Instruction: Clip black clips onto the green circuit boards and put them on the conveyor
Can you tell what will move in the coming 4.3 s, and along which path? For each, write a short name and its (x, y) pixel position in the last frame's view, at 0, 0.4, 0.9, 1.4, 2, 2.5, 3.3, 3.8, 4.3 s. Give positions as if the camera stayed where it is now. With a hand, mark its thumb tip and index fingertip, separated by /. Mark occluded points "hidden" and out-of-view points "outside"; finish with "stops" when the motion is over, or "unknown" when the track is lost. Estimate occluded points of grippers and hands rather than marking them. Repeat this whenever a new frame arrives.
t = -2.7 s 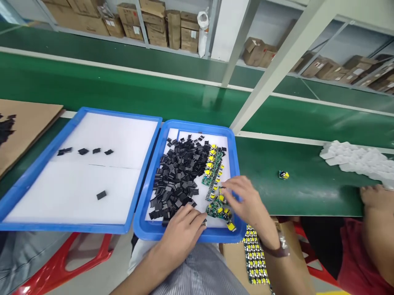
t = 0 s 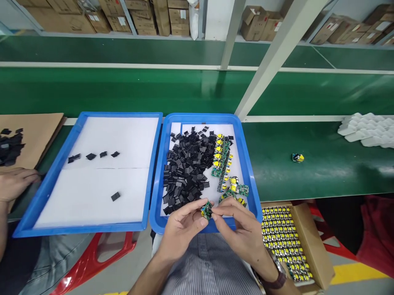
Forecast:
green circuit board with yellow transformer: (207, 211) (209, 217) (209, 214) (213, 217) (207, 220) (203, 216) (210, 223) (206, 219) (208, 219)
left hand: (207, 220)/(207, 201) (209, 224)/(210, 209) (211, 223)/(213, 208) (217, 226)/(218, 205) (207, 223)/(209, 210) (205, 220)/(204, 205) (211, 230)/(215, 212) (208, 225)/(207, 210) (209, 225)/(212, 209)
right hand: (216, 217)/(212, 213) (218, 217)/(212, 219) (217, 215)/(213, 214) (219, 215)/(215, 211) (215, 226)/(213, 211) (212, 223)/(207, 208) (215, 221)/(217, 221) (215, 214)/(216, 210) (216, 216)/(218, 216)

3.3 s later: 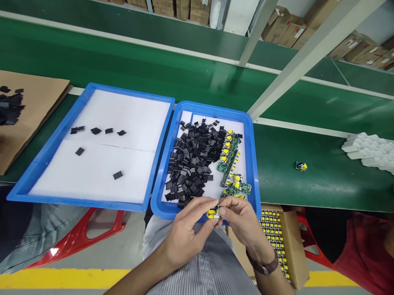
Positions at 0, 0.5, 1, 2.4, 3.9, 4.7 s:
green circuit board with yellow transformer: (214, 213) (209, 208) (211, 209) (211, 215) (209, 212) (204, 211)
small black clip: (213, 204) (214, 207) (217, 208) (216, 214) (214, 208) (208, 207)
left hand: (213, 219)/(220, 203) (211, 214)/(213, 200) (212, 214)/(218, 200) (214, 221)/(218, 206) (211, 218)/(214, 203) (205, 216)/(210, 204)
right hand: (219, 211)/(220, 212) (218, 205)/(219, 201) (220, 207)/(222, 208) (220, 214)/(216, 216) (217, 212)/(215, 203) (210, 218)/(207, 209)

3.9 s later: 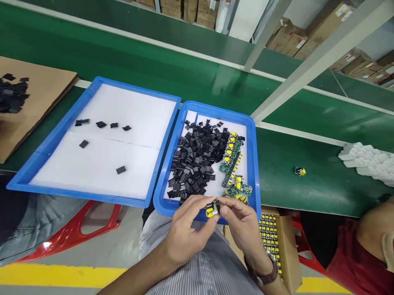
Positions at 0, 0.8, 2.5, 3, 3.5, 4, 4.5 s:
green circuit board with yellow transformer: (212, 210) (207, 209) (295, 171) stops
left hand: (214, 216)/(218, 201) (208, 213)/(215, 201) (227, 199)/(233, 189) unknown
right hand: (220, 209)/(218, 201) (213, 215)/(211, 206) (284, 174)/(279, 170) (235, 168)/(233, 165) (228, 170)/(225, 165) (213, 180)/(208, 176) (219, 193)/(217, 191)

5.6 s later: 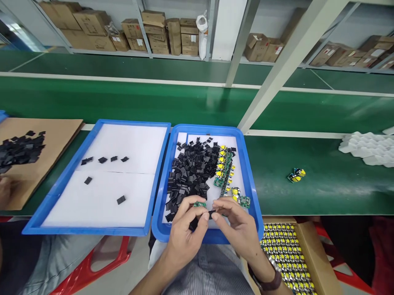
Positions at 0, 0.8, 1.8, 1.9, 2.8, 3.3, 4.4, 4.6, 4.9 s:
green circuit board with yellow transformer: (200, 207) (201, 209) (208, 217) (208, 217) (209, 216) (210, 217) (211, 223) stops
small black clip: (212, 214) (218, 212) (212, 217) (212, 218) hidden hidden (213, 222) stops
left hand: (204, 214)/(209, 217) (203, 217)/(199, 198) (206, 224)/(211, 210) (206, 224)/(212, 213) (210, 223)/(211, 211) (210, 225)/(211, 212) (208, 228)/(214, 220) (208, 230)/(214, 219) (208, 230)/(217, 219)
right hand: (216, 216)/(214, 208) (222, 215)/(220, 211) (217, 220)/(210, 218) (217, 221)/(211, 220) (218, 217)/(214, 215) (218, 219)/(217, 219) (217, 224)/(218, 228) (217, 226)/(217, 231) (217, 223)/(217, 227)

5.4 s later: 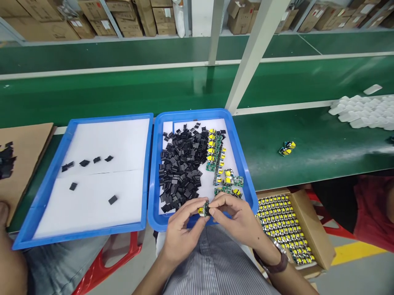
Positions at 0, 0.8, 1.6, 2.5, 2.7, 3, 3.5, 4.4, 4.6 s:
green circuit board with yellow transformer: (204, 210) (206, 213) (208, 215) (210, 219) (210, 218) (210, 220) (214, 224) (207, 219) (205, 218)
small black clip: (207, 209) (209, 212) (211, 214) (213, 217) (213, 217) (214, 218) (213, 218) (212, 217) (209, 217)
left hand: (206, 216)/(208, 203) (204, 219)/(212, 207) (207, 220)/(213, 208) (211, 223)/(214, 209) (212, 226)/(212, 210) (214, 226)/(214, 213) (211, 229)/(217, 212) (211, 226)/(211, 209) (210, 226)/(208, 209)
right hand: (211, 210)/(209, 211) (212, 211)/(211, 216) (212, 212)/(212, 215) (216, 213)/(217, 214) (214, 213)/(216, 214) (215, 217)/(218, 218) (219, 217)/(219, 216) (214, 216)/(214, 215) (214, 220)/(210, 215)

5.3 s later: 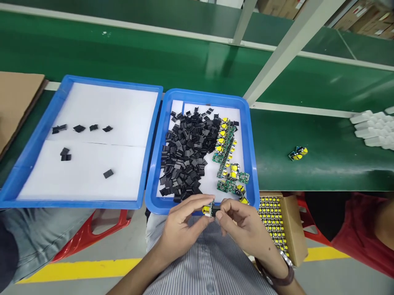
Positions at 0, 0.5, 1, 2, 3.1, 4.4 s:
green circuit board with yellow transformer: (209, 210) (209, 211) (211, 214) (213, 224) (198, 207) (204, 210)
left hand: (209, 216)/(215, 200) (210, 218)/(214, 202) (213, 220)/(217, 204) (213, 228)/(217, 215) (202, 217)/(199, 200) (208, 219)/(205, 204)
right hand: (216, 212)/(223, 224) (216, 212)/(222, 224) (218, 214)/(225, 226) (218, 219)/(219, 217) (215, 213)/(217, 213) (213, 212)/(212, 208)

